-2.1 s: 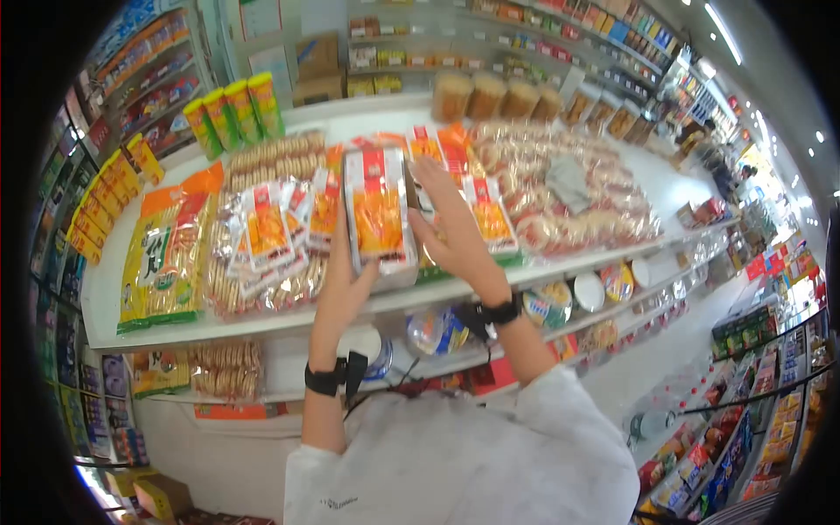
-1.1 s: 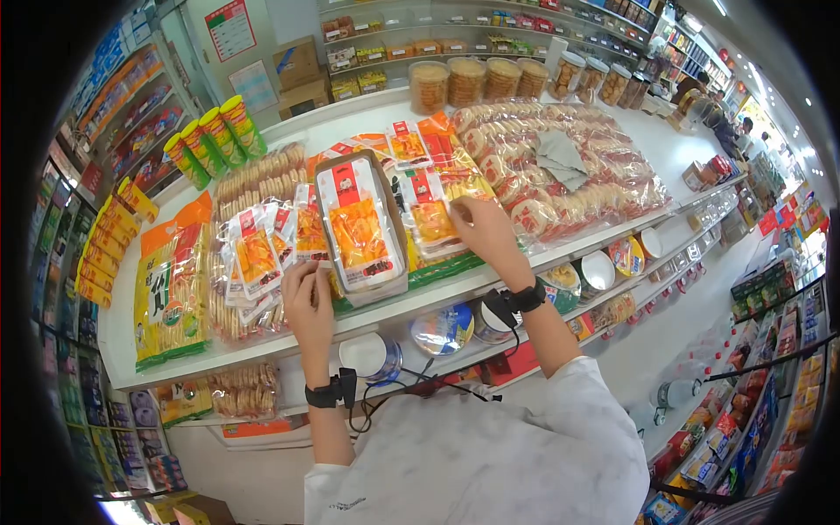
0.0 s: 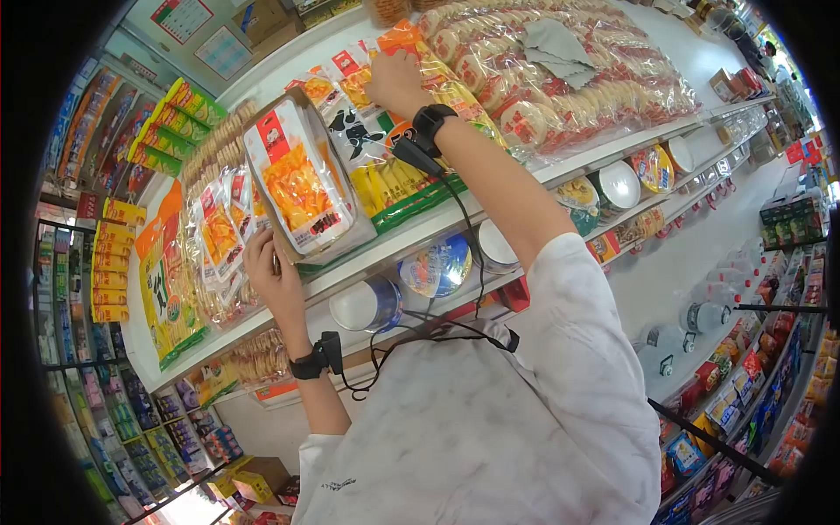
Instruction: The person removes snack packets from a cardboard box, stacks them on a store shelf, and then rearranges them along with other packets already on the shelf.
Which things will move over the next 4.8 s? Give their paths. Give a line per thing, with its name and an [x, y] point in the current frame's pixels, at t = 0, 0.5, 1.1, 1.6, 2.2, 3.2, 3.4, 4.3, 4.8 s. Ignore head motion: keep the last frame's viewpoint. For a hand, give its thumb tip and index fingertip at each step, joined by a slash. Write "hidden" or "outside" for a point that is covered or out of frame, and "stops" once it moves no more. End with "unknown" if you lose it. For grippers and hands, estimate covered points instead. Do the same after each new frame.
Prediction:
small bunch of white and orange snack packets: [404, 62] [414, 67] [389, 72] [324, 61] [392, 98] [410, 233] [433, 231] [314, 277] [242, 308]
left hand: [281, 243]/[276, 236] [282, 246]/[273, 234] [281, 244]/[274, 232] [272, 242]/[274, 240] [359, 292]/[369, 289] [419, 225]/[436, 213] [447, 239]/[450, 214] [374, 279]/[353, 236] [270, 299]/[258, 269]
right hand: [369, 82]/[380, 69] [336, 87]/[338, 60] [355, 93]/[322, 77] [380, 75]/[336, 61] [404, 142]/[404, 120] [483, 288]/[443, 276] [530, 263]/[523, 233] [362, 251]/[348, 207] [342, 305]/[331, 231]

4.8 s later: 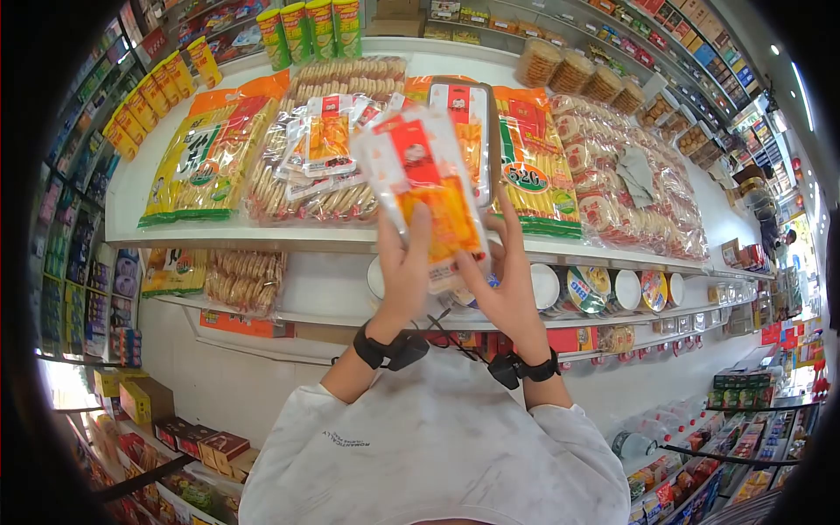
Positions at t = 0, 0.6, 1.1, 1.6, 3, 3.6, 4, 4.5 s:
small bunch of white and orange snack packets: [428, 194] [424, 163] [465, 121] [460, 135] [458, 148] stops
white and orange snack packet: [397, 132] [397, 132] [397, 132] [397, 132] [397, 132] [397, 132] [400, 133] [354, 110]
left hand: [420, 210]/[413, 183] [445, 200]/[413, 160] [475, 154]/[439, 103] [474, 157]/[449, 101] [473, 166]/[460, 124] [462, 146]/[457, 105] [386, 147]/[378, 122] [348, 139]/[338, 113]
right hand: [463, 255]/[491, 197] [469, 247]/[489, 190] [471, 197]/[488, 158] [468, 190]/[494, 126] [474, 181]/[482, 120] [466, 190]/[472, 136] [458, 200]/[477, 115] [462, 236]/[460, 185]

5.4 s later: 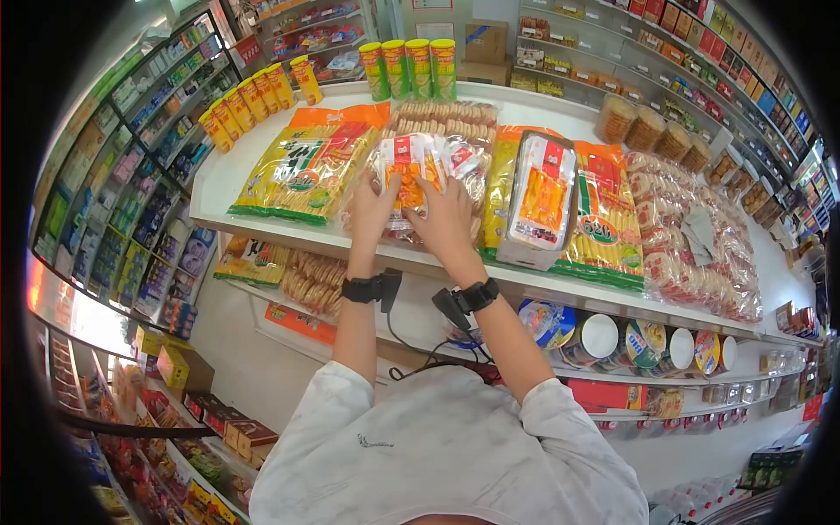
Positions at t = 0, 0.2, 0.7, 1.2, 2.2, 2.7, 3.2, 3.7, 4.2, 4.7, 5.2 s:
large bunch of white and orange snack packets: [409, 175] [411, 176] [419, 181] [361, 187] [357, 201] [362, 199] [386, 180] [409, 172] [389, 157] [413, 172] [429, 182]
white and orange snack packet: [455, 161] [455, 161] [455, 161] [455, 161] [442, 174] [432, 186] [422, 204] [425, 208] hidden hidden hidden
left hand: [398, 178]/[375, 176] [404, 182]/[383, 172] [411, 198]/[393, 180] [355, 187]/[371, 175] [359, 196]/[372, 179] [371, 196]/[376, 185] [410, 184]/[381, 168] [390, 186]/[390, 165] [415, 189]/[379, 158] [436, 197]/[405, 163] [436, 206]/[402, 159]
right hand: [408, 211]/[423, 178] [410, 206]/[440, 168] [419, 182]/[445, 162] [392, 224]/[387, 188] [419, 196]/[422, 179] [428, 215]/[451, 173] [416, 225]/[428, 200] [423, 220]/[431, 190] [413, 204]/[434, 160] [414, 213]/[433, 163] [423, 228]/[451, 182]

